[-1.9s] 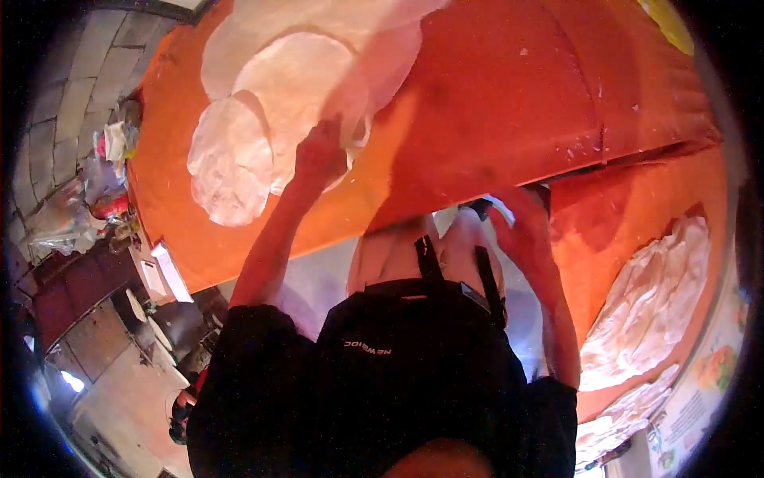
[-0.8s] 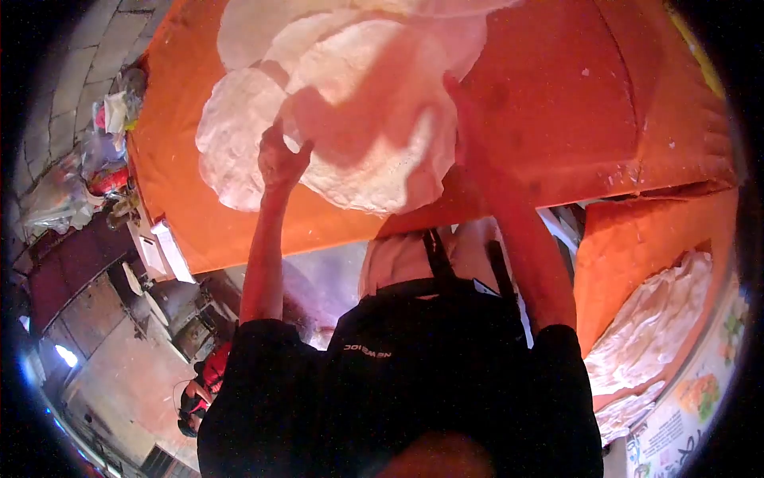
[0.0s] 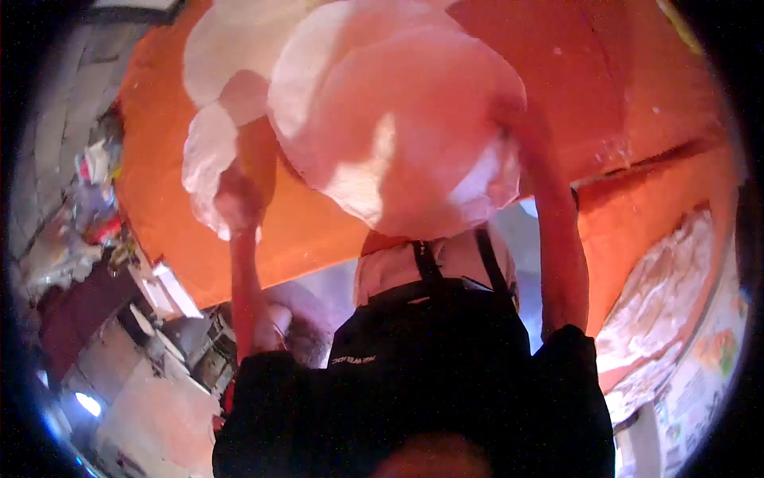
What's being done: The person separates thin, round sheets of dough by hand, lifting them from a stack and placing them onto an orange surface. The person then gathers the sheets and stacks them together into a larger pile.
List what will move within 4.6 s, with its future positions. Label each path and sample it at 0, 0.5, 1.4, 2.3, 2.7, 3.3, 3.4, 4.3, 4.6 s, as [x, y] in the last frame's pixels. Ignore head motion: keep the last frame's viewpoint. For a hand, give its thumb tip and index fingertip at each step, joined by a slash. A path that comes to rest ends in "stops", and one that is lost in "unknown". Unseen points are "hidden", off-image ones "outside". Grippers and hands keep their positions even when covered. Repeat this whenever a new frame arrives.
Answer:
thin round dough sheet: [412, 129] [671, 200] [662, 334] hidden hidden hidden hidden hidden hidden
thin round dough sheet: [215, 161] [429, 231] [688, 287] [654, 299] stops
thin round dough sheet: hidden hidden hidden outside outside [525, 86] [526, 88] [574, 125] [691, 249]
left hand: [249, 176]/[242, 158] [437, 242]/[477, 172] [722, 298]/[730, 281] [453, 22]/outside outside [533, 180]/[524, 180] [533, 173]/[525, 169] [497, 101]/[491, 95] [457, 34]/[446, 15]
right hand: [479, 108]/[474, 97] [707, 247]/[710, 235] [630, 318]/[644, 316] [603, 253]/[610, 248] [590, 209]/[597, 196] [592, 129]/[564, 119] [583, 133]/[560, 124] [575, 145]/[563, 134] [720, 281]/[725, 266]

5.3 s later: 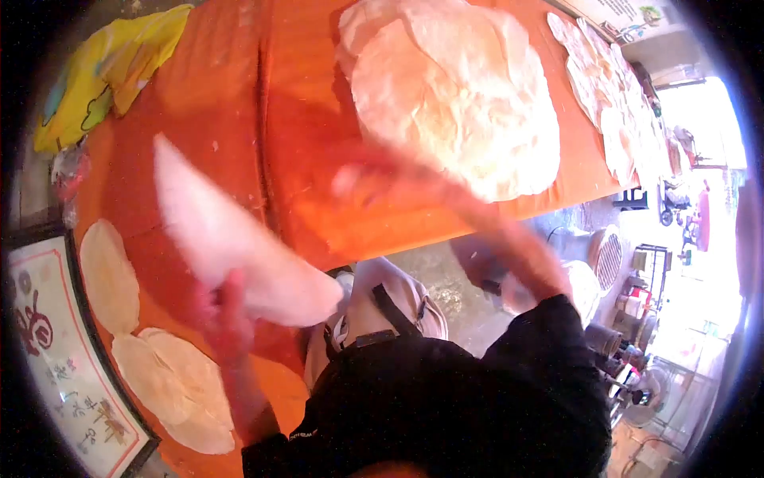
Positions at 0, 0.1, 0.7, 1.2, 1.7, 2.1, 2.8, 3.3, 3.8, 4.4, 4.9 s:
thin round dough sheet: [233, 245] [271, 208] [422, 100] [422, 53] [449, 78] hidden hidden hidden hidden hidden hidden
thin round dough sheet: hidden hidden [310, 211] [255, 268] [303, 220] [439, 83] [447, 97] stops
thin round dough sheet: hidden hidden hidden [187, 389] [187, 389] [187, 389] [170, 395] [211, 362] [209, 364] [205, 364] [211, 318]
left hand: [231, 275]/[229, 262] [279, 257]/[277, 251] [231, 262]/[226, 246] [234, 294]/[209, 281] [191, 283]/[201, 238] [234, 301]/[229, 295] [185, 392]/[186, 395] [215, 370]/[213, 368] [219, 334]/[211, 327] [207, 329]/[214, 329] [190, 364]/[186, 360]
right hand: [360, 177]/[350, 154] [312, 246]/[304, 213] [473, 55]/[462, 39] [442, 72]/[441, 65] [400, 156]/[382, 156] [517, 65]/[523, 57] [294, 255]/[291, 245] [220, 305]/[221, 289] [207, 311]/[217, 314] [214, 335]/[212, 320] [221, 277]/[217, 274]

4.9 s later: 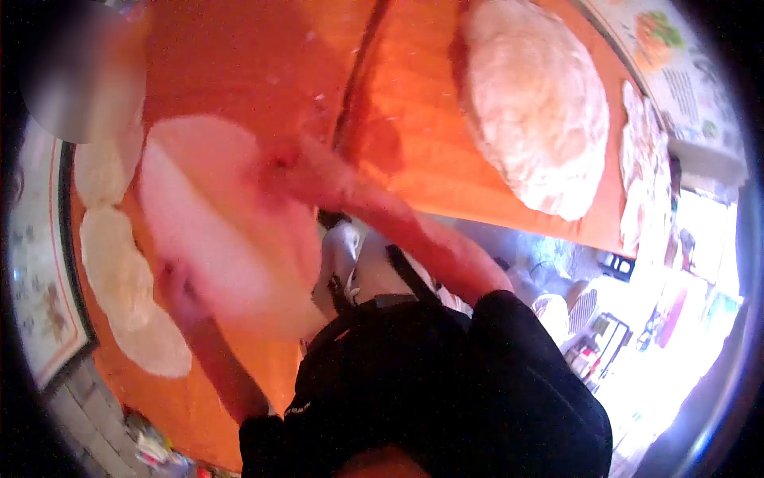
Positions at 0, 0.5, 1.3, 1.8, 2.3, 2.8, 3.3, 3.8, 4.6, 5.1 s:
thin round dough sheet: [245, 209] [651, 93] [622, 129] hidden hidden hidden hidden hidden hidden hidden
thin round dough sheet: [197, 245] [279, 180] [562, 92] [522, 85] [522, 85] [522, 85] [522, 85] [522, 85] hidden hidden
thin round dough sheet: [105, 167] [105, 167] [105, 167] [105, 167] [103, 145] [133, 175] [231, 198] [387, 24] [560, 94] hidden
thin round dough sheet: hidden hidden hidden hidden hidden [75, 159] [75, 159] [111, 123] [483, 120] [634, 75]
left hand: [178, 262]/[174, 256] [177, 200]/[164, 179] [485, 82]/[476, 71] [221, 168]/[202, 163] [138, 170]/[127, 166] [163, 169]/[164, 171] [146, 170]/[132, 163] [127, 168]/[124, 161] [472, 186]/[469, 180] [389, 189]/[379, 174]
right hand: [282, 163]/[274, 160] [697, 86]/[692, 78] [617, 146]/[607, 140] [538, 134]/[544, 121] [444, 148]/[444, 127] [278, 131]/[274, 129] [281, 141]/[289, 131] [502, 3]/[506, 3] [456, 127]/[449, 124] [676, 58]/[665, 44]

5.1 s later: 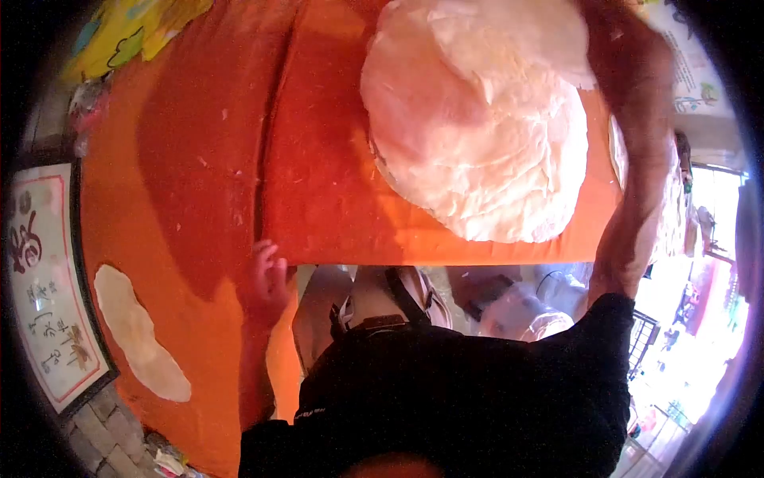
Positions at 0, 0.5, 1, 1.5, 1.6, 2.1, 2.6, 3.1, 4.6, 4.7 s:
thin round dough sheet: [525, 42] [427, 125] [427, 125] [427, 125] [427, 125] [427, 125] [427, 125] [427, 125] hidden hidden
thin round dough sheet: [125, 317] [125, 317] [119, 320] [121, 321] [123, 318] [127, 336] [203, 292] [225, 221] [442, 123] [442, 123]
thin round dough sheet: hidden hidden hidden hidden hidden [108, 352] [108, 352] [124, 329] [219, 225] [231, 212]
left hand: [279, 261]/[271, 247] [168, 318]/[157, 315] [143, 326]/[142, 329] [136, 304]/[129, 306] [138, 301]/[132, 300] [138, 343]/[131, 332] [159, 339]/[145, 342] [147, 345]/[146, 338] [173, 348]/[169, 347] [171, 346]/[167, 345]
right hand: outside [358, 230]/[352, 208] [238, 297]/[225, 286] [201, 321]/[193, 313] [201, 321]/[192, 313] [166, 281]/[171, 284] [191, 251]/[194, 242] [185, 204]/[184, 191] [210, 214]/[211, 206] [219, 200]/[220, 189]

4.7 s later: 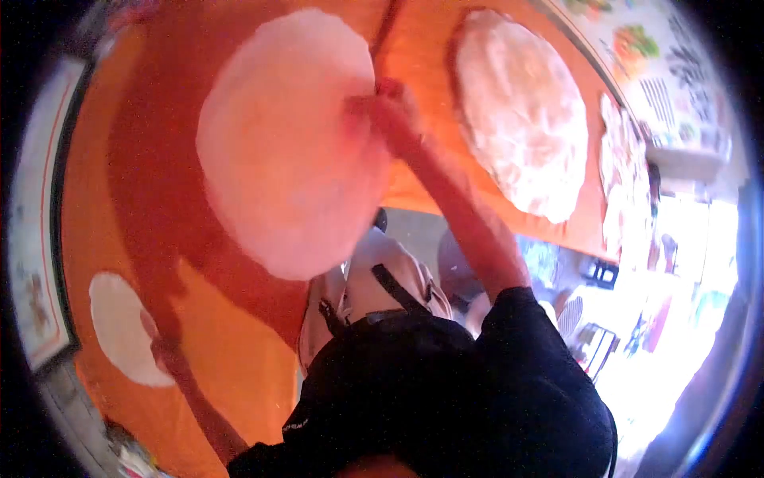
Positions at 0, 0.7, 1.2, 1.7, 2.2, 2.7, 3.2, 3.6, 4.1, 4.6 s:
thin round dough sheet: [295, 143] [561, 121] [545, 148] [545, 148] [545, 148] hidden hidden hidden hidden hidden
thin round dough sheet: [129, 329] [276, 180] [606, 102] [541, 102] [554, 103] [569, 133] [559, 130] stops
thin round dough sheet: hidden [613, 220] [613, 220] [613, 220] [613, 220] [613, 220] [613, 220] [614, 222] [641, 223] [615, 210]
left hand: [157, 312]/[151, 311] [206, 177]/[189, 156] [654, 68]/[643, 59] [535, 75]/[534, 60] [560, 139]/[568, 124] [584, 161]/[590, 153] [605, 213]/[600, 205] [612, 220]/[609, 213] [647, 215]/[645, 208] [614, 210]/[610, 201]
right hand: [357, 100]/[350, 94] [542, 177]/[548, 162] [501, 282]/[500, 271] [516, 288]/[518, 281] [531, 299]/[530, 296] [556, 313]/[558, 309] [580, 301]/[580, 298] [597, 291]/[597, 287] [612, 289]/[612, 285] [636, 251]/[633, 249]

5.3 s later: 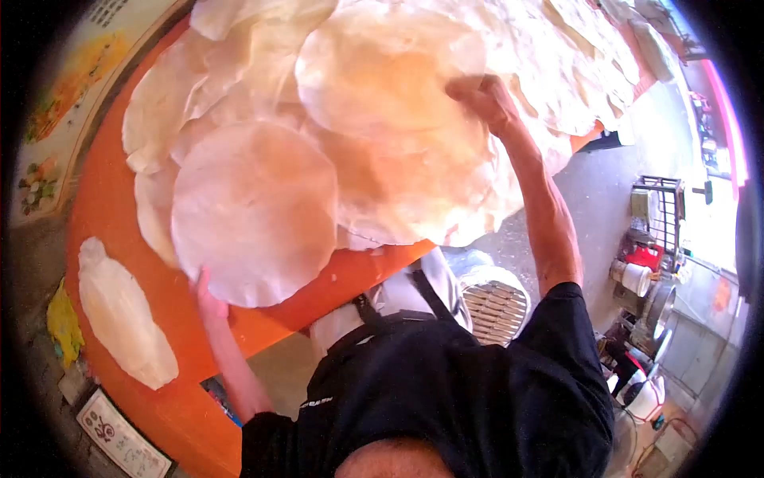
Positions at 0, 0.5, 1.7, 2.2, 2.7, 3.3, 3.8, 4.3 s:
thin round dough sheet: [254, 213] [273, 198] hidden [529, 43] outside [567, 22] [567, 22] hidden
thin round dough sheet: [392, 72] [499, 98] hidden [612, 34] hidden hidden hidden hidden
thin round dough sheet: hidden hidden hidden [616, 53] [616, 53] [618, 52] [649, 44] [560, 16]
left hand: [204, 269]/[202, 257] [224, 264]/[216, 255] unknown
right hand: [451, 90]/[454, 91] [549, 81]/[545, 81] unknown

